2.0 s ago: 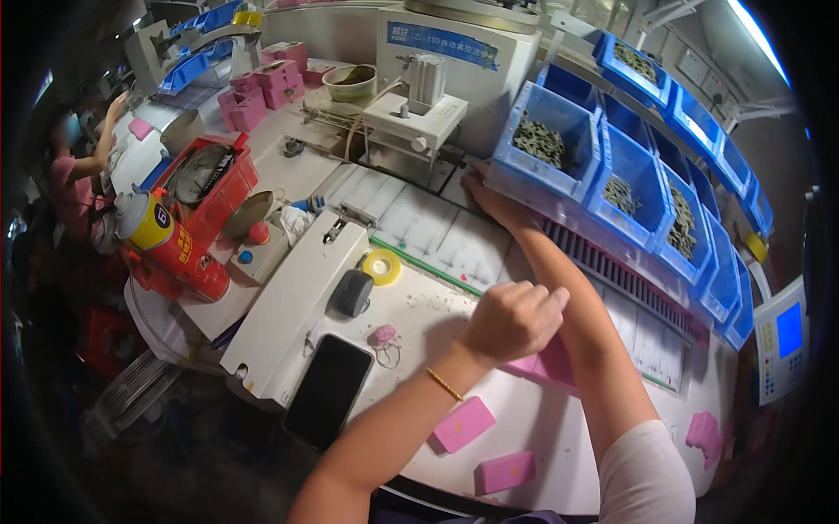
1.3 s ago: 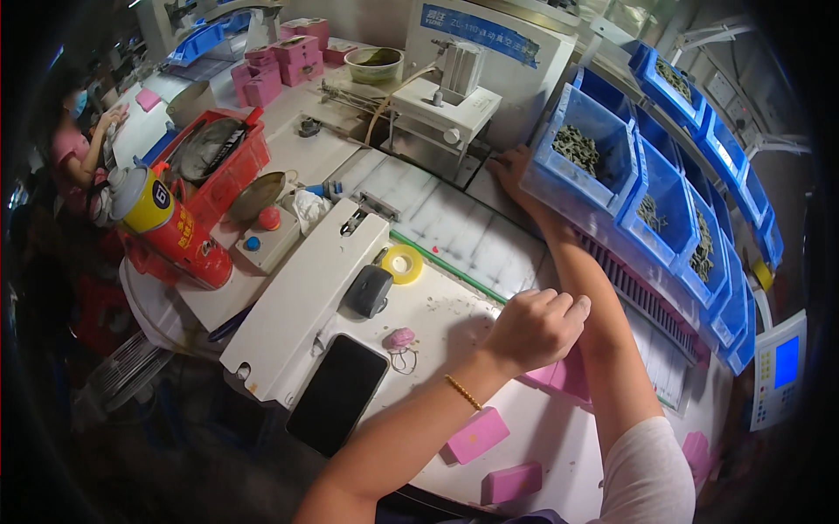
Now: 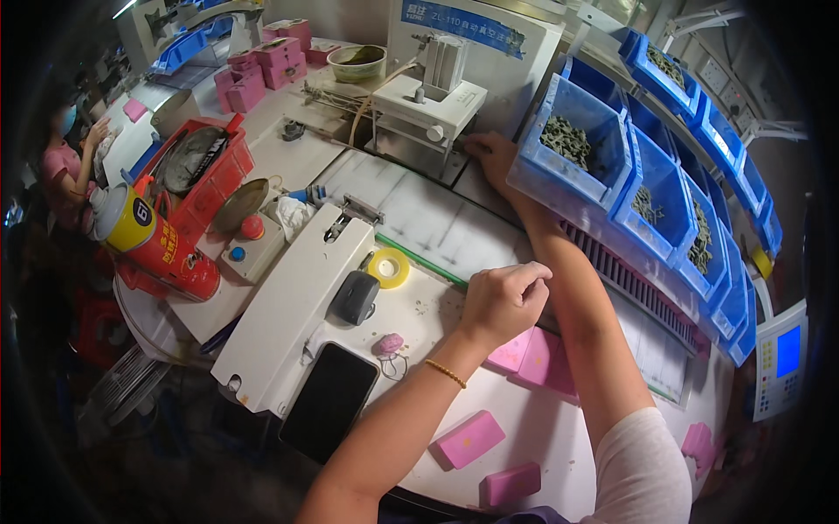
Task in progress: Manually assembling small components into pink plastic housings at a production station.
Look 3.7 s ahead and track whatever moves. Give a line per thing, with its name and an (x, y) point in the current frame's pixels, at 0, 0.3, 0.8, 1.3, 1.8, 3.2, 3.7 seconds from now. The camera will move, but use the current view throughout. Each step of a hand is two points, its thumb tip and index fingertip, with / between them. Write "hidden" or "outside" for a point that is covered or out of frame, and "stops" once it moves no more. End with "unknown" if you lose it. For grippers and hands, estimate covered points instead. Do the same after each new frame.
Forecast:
left hand: (538, 276)/(545, 273) (535, 273)/(541, 269) (529, 270)/(538, 266) (522, 270)/(532, 263) (517, 268)/(526, 261) (520, 262)/(528, 258) (516, 255)/(523, 251)
right hand: (467, 145)/(465, 134) (482, 132)/(479, 127) (483, 174)/(487, 161) (452, 148)/(453, 143) (462, 146)/(460, 141) (492, 178)/(488, 170) (513, 180)/(514, 170)

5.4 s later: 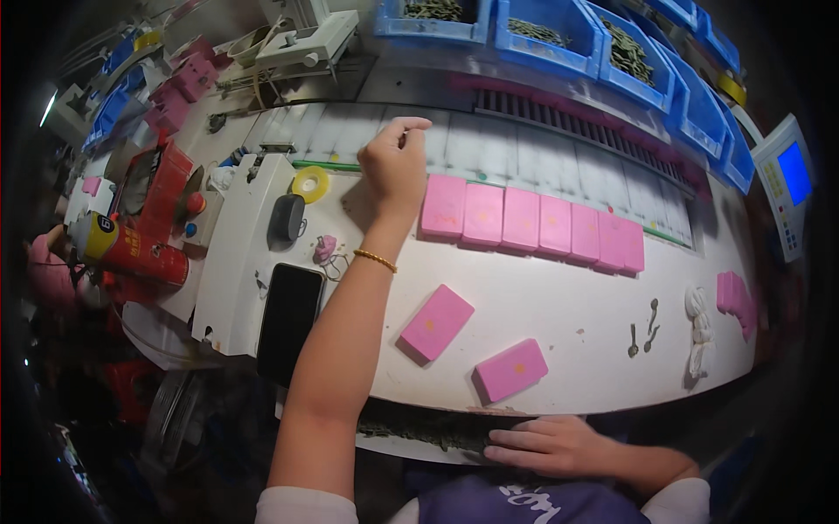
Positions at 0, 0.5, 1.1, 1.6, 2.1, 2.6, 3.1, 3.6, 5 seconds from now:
white drawer of green wax scraps: (426, 438) (451, 421) hidden hidden hidden hidden hidden hidden hidden
left hand: (408, 128)/(420, 122) (417, 126)/(428, 121) (426, 128)/(434, 125) stops
right hand: (522, 454)/(492, 444) (406, 87)/(394, 81) (368, 77)/(378, 80) (364, 77)/(378, 76) (361, 73)/(372, 71) (358, 75)/(367, 76) (362, 74)/(371, 73) (378, 68)/(366, 61) (387, 67)/(384, 63)

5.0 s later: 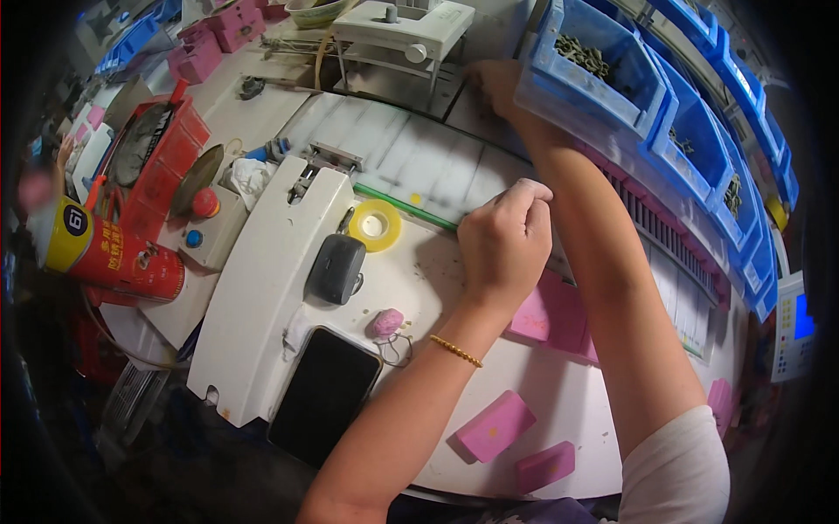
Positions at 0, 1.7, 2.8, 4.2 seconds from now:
left hand: (530, 195)/(541, 194) (530, 196)/(541, 197) (516, 209)/(532, 201) (525, 210)/(536, 202)

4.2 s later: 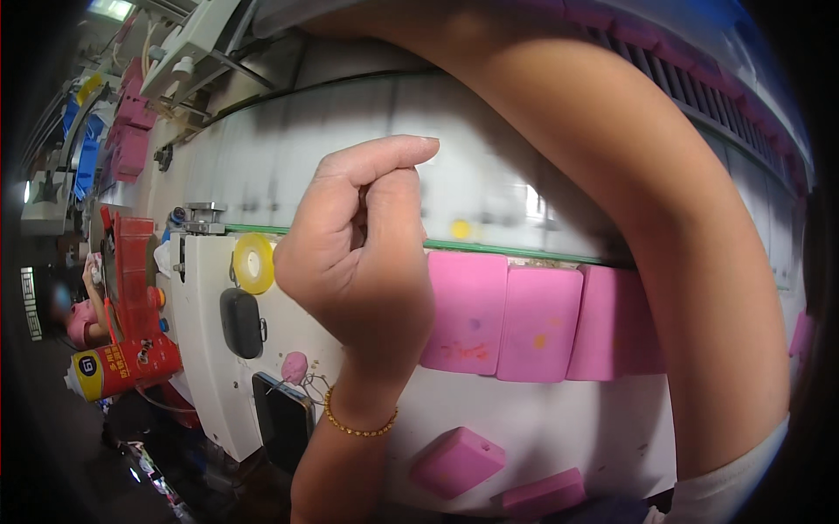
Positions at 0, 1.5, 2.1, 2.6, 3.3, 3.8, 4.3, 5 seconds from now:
left hand: (395, 167)/(414, 141) (426, 91)/(425, 88) (421, 95)/(419, 81) (427, 99)/(425, 82) (442, 108)/(456, 105) (435, 104)/(444, 100) (435, 107)/(441, 119) (431, 109)/(433, 129)
right hand: (416, 40)/(410, 35) (293, 19)/(288, 13) (258, 25)/(252, 18) (255, 40)/(246, 33) (291, 24)/(293, 9) (309, 12)/(310, 3) (317, 9)/(304, 13) (290, 46)/(284, 37)

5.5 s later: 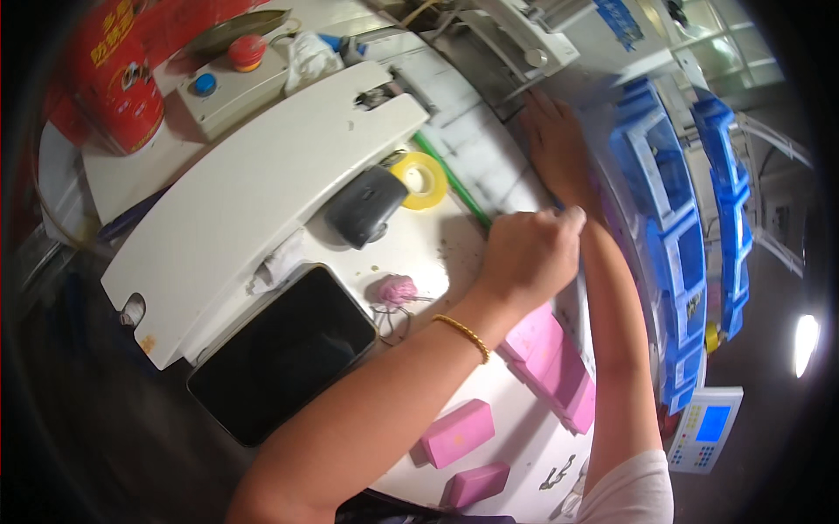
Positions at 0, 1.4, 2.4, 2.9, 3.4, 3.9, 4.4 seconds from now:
white drawer of green wax scraps: hidden (413, 508) (360, 494) (367, 485) stops
left hand: (567, 225)/(564, 232) (512, 177)/(521, 184) (516, 183)/(525, 189) (477, 150)/(486, 158) (459, 143)/(465, 147) (497, 185)/(499, 181) (238, 66)/(223, 57)
right hand: (527, 115)/(526, 98) outside outside/(403, 522) (556, 498)/(569, 497) (685, 411)/(678, 406) (665, 405)/(667, 397) (667, 409)/(667, 402)

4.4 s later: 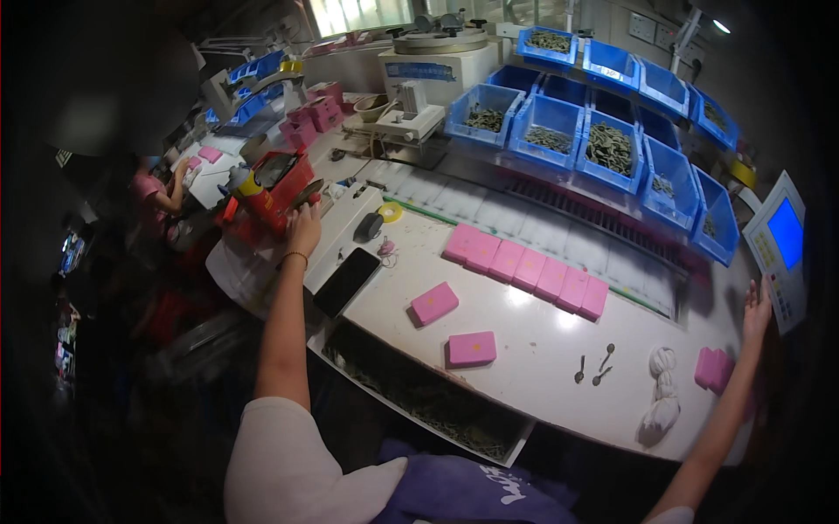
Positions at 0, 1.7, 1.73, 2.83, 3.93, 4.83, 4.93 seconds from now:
left hand: (315, 207)/(308, 206) (460, 188)/(454, 196) (464, 186)/(457, 196) (478, 189)/(466, 208) stops
right hand: (765, 280)/(765, 276) (645, 285)/(645, 272) (623, 286)/(621, 270) unknown

